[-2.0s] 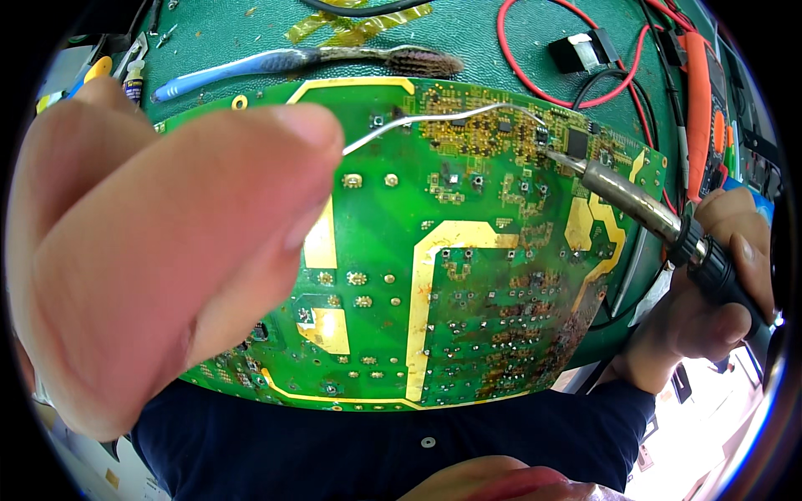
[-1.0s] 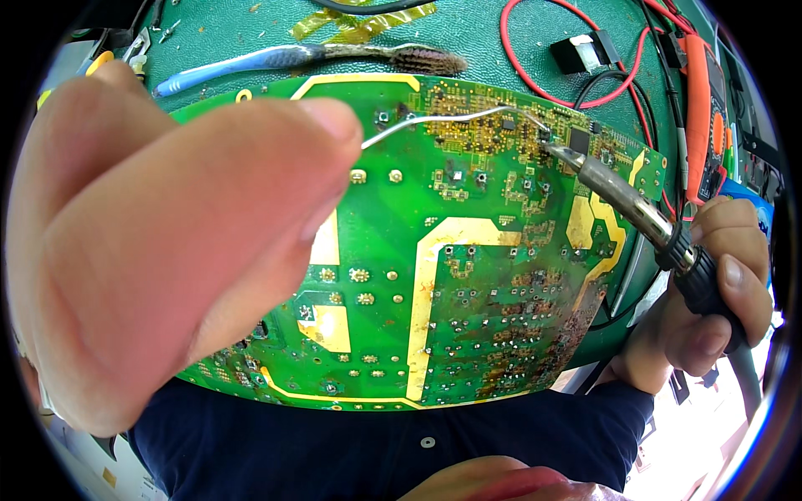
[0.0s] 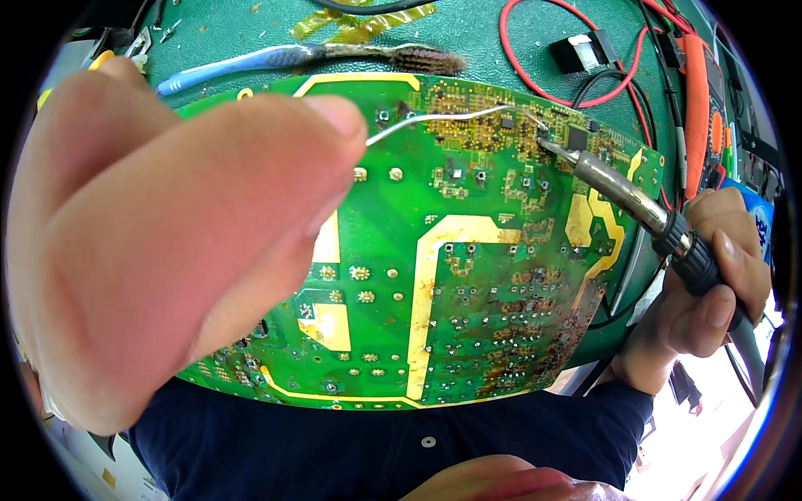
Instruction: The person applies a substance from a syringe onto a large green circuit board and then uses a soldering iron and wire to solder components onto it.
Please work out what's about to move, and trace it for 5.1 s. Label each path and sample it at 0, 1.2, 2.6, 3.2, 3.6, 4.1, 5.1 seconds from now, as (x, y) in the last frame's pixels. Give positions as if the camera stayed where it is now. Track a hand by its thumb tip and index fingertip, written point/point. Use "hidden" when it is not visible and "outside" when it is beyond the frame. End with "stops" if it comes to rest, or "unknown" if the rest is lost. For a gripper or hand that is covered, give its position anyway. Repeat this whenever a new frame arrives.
soldering iron: (668, 229) (697, 223) (679, 239) (674, 235) (671, 244) (676, 252) (705, 220)
silver solder wire: (447, 118) (442, 115) (460, 122) (466, 121) (468, 123) (469, 121) (452, 121)
left hand: (224, 163)/(261, 96) (250, 148)/(289, 89) (263, 152)/(296, 89) (269, 149)/(308, 83) (272, 149)/(313, 82) (275, 150)/(310, 91) (257, 150)/(293, 91)
right hand: (718, 316)/(723, 228) (749, 308)/(736, 229) (729, 322)/(725, 233) (720, 322)/(724, 237) (712, 334)/(722, 246) (716, 349)/(730, 266) (757, 289)/(742, 196)

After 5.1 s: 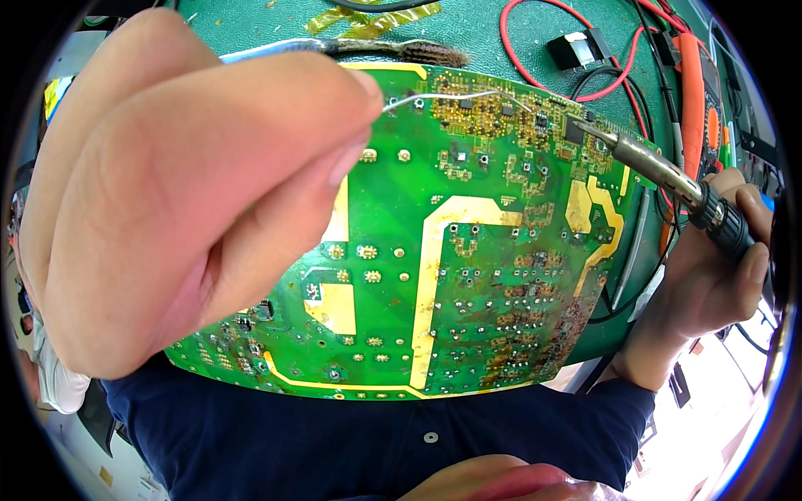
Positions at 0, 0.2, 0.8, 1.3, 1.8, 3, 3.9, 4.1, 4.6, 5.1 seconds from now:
soldering iron: (703, 203) (705, 202) (721, 172) (730, 136) (731, 134) (709, 148) (746, 123) hidden hidden hidden
silver solder wire: (451, 96) (450, 95) (440, 84) (411, 85) (415, 85) (433, 94) outside outside hidden hidden
left hand: (267, 126)/(306, 65) (269, 124)/(310, 62) (255, 117)/(288, 45) (187, 104)/(191, 56) (254, 126)/(254, 85) (316, 115)/(303, 112) (270, 66)/(320, 2) (337, 72)/outside (386, 75)/outside (409, 78)/outside
right hand: (759, 268)/(738, 177) (755, 276)/(742, 178) (764, 262)/(732, 177) (776, 236)/(752, 142) unknown

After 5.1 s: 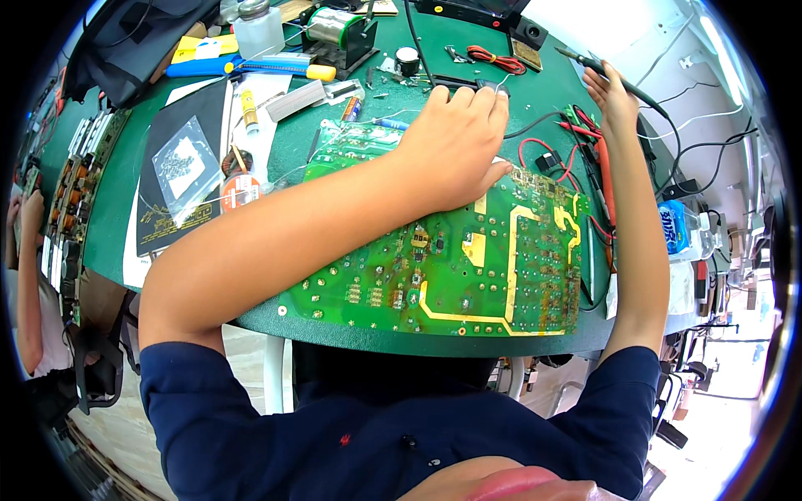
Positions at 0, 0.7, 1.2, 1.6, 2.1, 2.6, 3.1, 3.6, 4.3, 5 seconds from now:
soldering iron: (608, 75) (555, 39) (548, 40) (544, 40) hidden hidden hidden hidden hidden hidden
silver solder wire: (504, 80) (502, 85) (495, 86) (487, 93) hidden hidden hidden hidden hidden hidden
blue and white toothbrush: (403, 127) (403, 127) (403, 127) (403, 127) hidden hidden hidden hidden hidden (418, 111)
left hand: (502, 164)/(498, 99) (505, 172)/(496, 104) (503, 172)/(490, 104) (501, 170)/(483, 108) (502, 166)/(483, 108) (500, 166)/(481, 111) (505, 165)/(474, 125) (508, 165)/(465, 104) (514, 181)/(496, 162) (544, 246)/(512, 206)
right hand: (606, 66)/(599, 62) (551, 30)/(549, 32) (533, 32)/(540, 31) (534, 40)/(545, 41) (550, 41)/(537, 52) (553, 60)/(531, 65) (580, 92)/(559, 88) (521, 67)/(501, 61) (502, 35)/(492, 27) (431, 111)/(422, 109)

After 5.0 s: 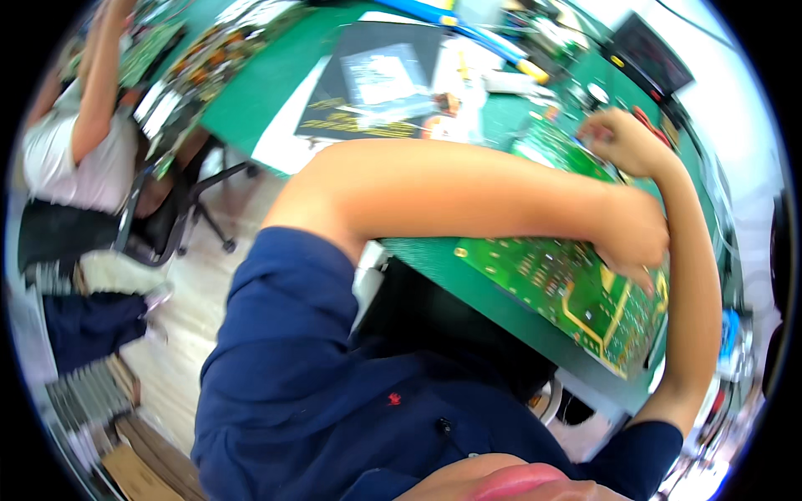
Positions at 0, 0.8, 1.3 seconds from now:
blue and white toothbrush: (586, 142) (681, 17) outside

